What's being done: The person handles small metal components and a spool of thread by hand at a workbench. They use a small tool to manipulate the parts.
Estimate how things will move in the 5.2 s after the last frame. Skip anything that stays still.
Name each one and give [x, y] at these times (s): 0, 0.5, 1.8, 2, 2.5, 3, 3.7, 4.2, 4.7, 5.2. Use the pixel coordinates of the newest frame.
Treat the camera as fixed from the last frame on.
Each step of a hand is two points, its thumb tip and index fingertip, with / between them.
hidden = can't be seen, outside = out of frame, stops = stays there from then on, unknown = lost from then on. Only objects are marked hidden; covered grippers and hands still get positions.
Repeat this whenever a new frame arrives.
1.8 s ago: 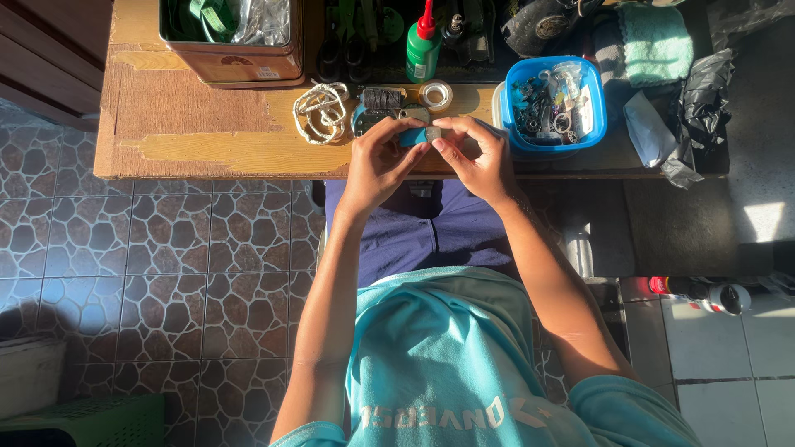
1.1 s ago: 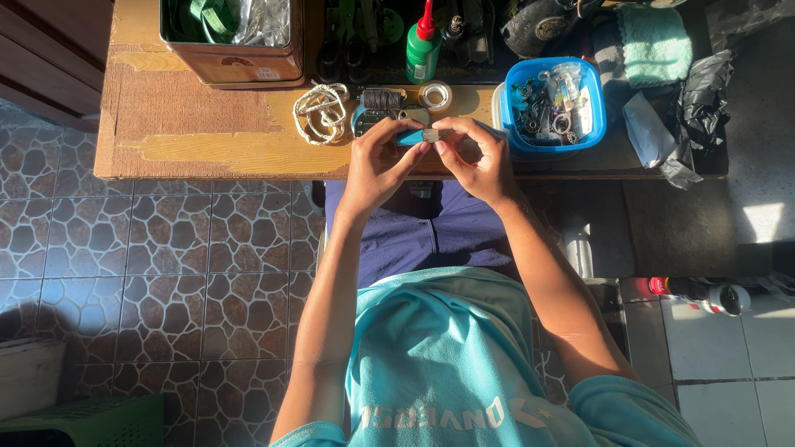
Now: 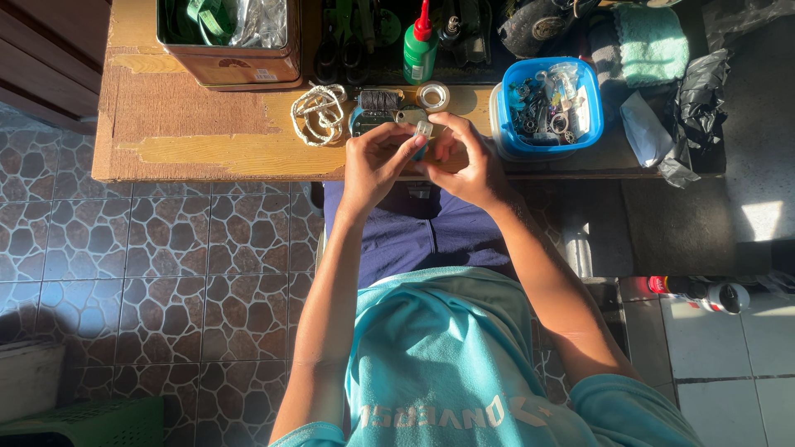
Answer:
left hand: [419, 142]/[420, 135] [427, 153]/[419, 106] [418, 140]/[397, 118] [416, 137]/[398, 119] [424, 146]/[419, 132] [422, 147]/[417, 137] [416, 143]/[411, 141] [415, 138]/[408, 120] [416, 138]/[415, 111] [408, 130]/[402, 106]
right hand: [423, 166]/[433, 117] [427, 167]/[430, 117] [425, 162]/[430, 132] [429, 155]/[432, 131] [428, 158]/[431, 128] [440, 155]/[433, 128] [430, 156]/[432, 128] [427, 152]/[433, 126] [436, 141]/[441, 119] [431, 139]/[442, 122]

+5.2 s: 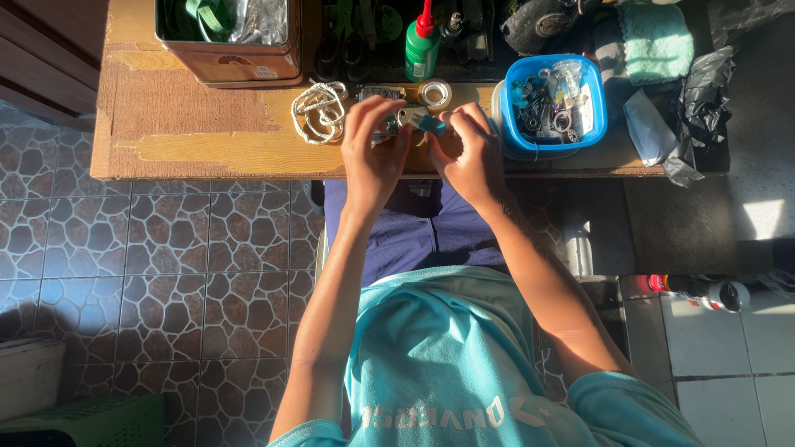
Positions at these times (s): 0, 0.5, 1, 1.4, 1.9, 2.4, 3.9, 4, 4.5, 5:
small blue and white block: [426, 123] [425, 135] [418, 134] stops
left hand: [407, 126]/[400, 102] [391, 141]/[386, 127] [399, 144]/[395, 130] [417, 133]/[413, 117] [535, 113]/[540, 100] [561, 83]/[566, 66] [407, 123]/[403, 116] [403, 122]/[399, 118] [397, 116]/[387, 117] [398, 121]/[391, 110]
right hand: [430, 136]/[440, 118] [429, 147]/[432, 128] [424, 147]/[428, 126] [434, 158]/[436, 134] [600, 111]/[606, 105] [576, 99]/[592, 93] [426, 128]/[432, 113] [420, 133]/[424, 116] [422, 127]/[424, 114] [423, 118]/[423, 105]

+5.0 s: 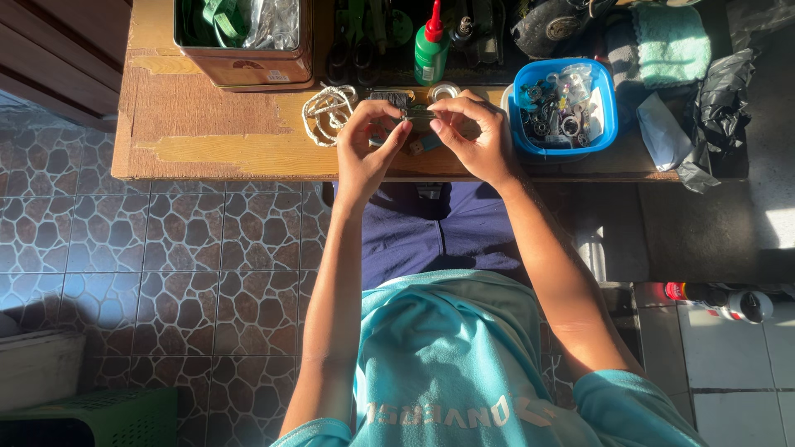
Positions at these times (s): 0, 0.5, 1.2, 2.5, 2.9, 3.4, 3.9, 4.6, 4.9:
thin flat metal tool: [420, 114] [423, 119] [426, 114] [433, 123] [431, 120] [430, 116] [428, 119] [434, 128] [436, 133]
left hand: [408, 125]/[401, 114] [413, 125]/[409, 117] [414, 120]/[405, 114] [421, 130]/[413, 114] [421, 128]/[414, 120] [417, 125]/[414, 118] [414, 120]/[413, 116] [417, 127]/[414, 126] [417, 130]/[414, 129]
right hand: [432, 123]/[432, 110] [436, 121]/[434, 116] [435, 122]/[435, 112] [434, 129]/[441, 122] [439, 122]/[439, 118] [444, 113]/[444, 107] [444, 122]/[445, 113] [456, 135]/[453, 126] [459, 136]/[456, 134]

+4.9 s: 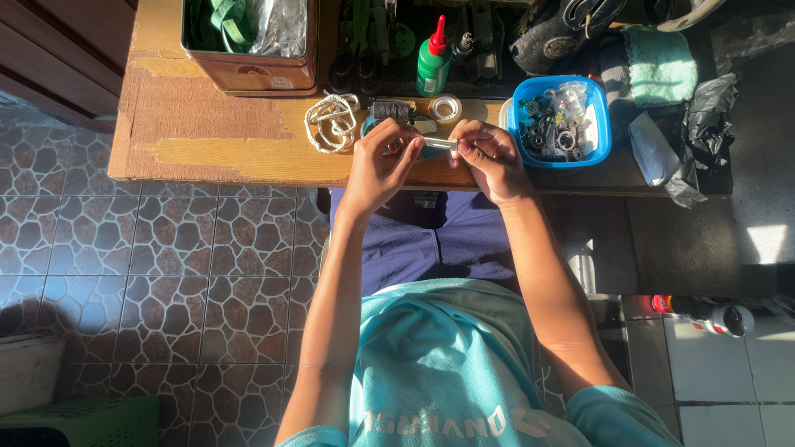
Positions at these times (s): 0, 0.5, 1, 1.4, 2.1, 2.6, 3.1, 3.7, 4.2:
thin flat metal tool: [439, 143] [435, 143] [436, 133] [436, 132] [432, 135] [430, 135] [429, 136] [433, 126] [433, 129]
left hand: [421, 140]/[418, 139] [421, 139]/[418, 134] [422, 140]/[416, 139] [425, 143]/[421, 137] [426, 140]/[416, 134] [420, 139]/[414, 137] [420, 142]/[410, 137] [415, 132]/[402, 137] [425, 138]/[420, 122]
right hand: [461, 147]/[458, 145] [454, 149]/[449, 148] [455, 132]/[448, 118] [450, 131]/[447, 116] [443, 137]/[443, 130] [445, 135]/[446, 132] [439, 141]/[444, 135] [453, 132]/[457, 130] [456, 131]/[455, 124]

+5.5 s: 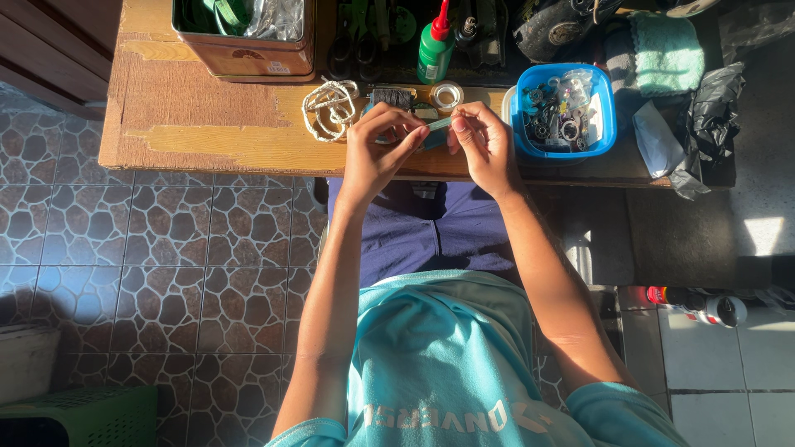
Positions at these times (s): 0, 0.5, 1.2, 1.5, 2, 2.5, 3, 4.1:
left hand: [425, 131]/[419, 128] [422, 125]/[419, 125] [421, 128]/[419, 125] [419, 132]/[418, 129] [427, 136]/[423, 130] [422, 133]/[415, 133] [421, 130]/[405, 136] [426, 129]/[411, 126]
right hand: [454, 122]/[449, 118] [456, 121]/[450, 121] [458, 120]/[450, 120] [458, 119]/[451, 119] [458, 120]/[450, 117] [452, 126]/[446, 125] [443, 134]/[444, 132] [445, 135]/[445, 135]

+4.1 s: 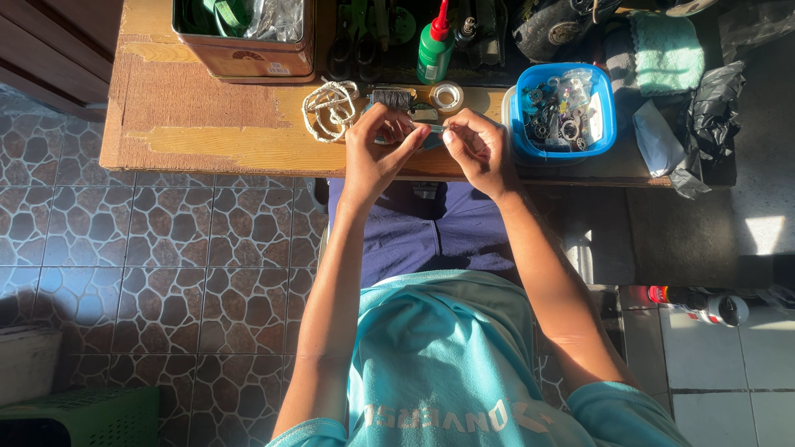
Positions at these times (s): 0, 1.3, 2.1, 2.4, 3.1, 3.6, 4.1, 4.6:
thin flat metal tool: [431, 127] [432, 126] [432, 126] [430, 126] [422, 108] [427, 120] [428, 122] [423, 128]
left hand: [426, 129]/[411, 126] [422, 124]/[410, 120] [421, 124]/[418, 123] [428, 135]/[424, 125] [406, 111]/[408, 109] [415, 118]/[421, 111] [417, 124]/[419, 103] [406, 126]/[414, 99]
right hand: [445, 135]/[444, 135] [445, 132]/[441, 130] [435, 141]/[440, 142] [431, 143]/[431, 138] [438, 132]/[455, 136] [441, 128]/[442, 126] [438, 132]/[439, 132] [430, 145]/[439, 146]

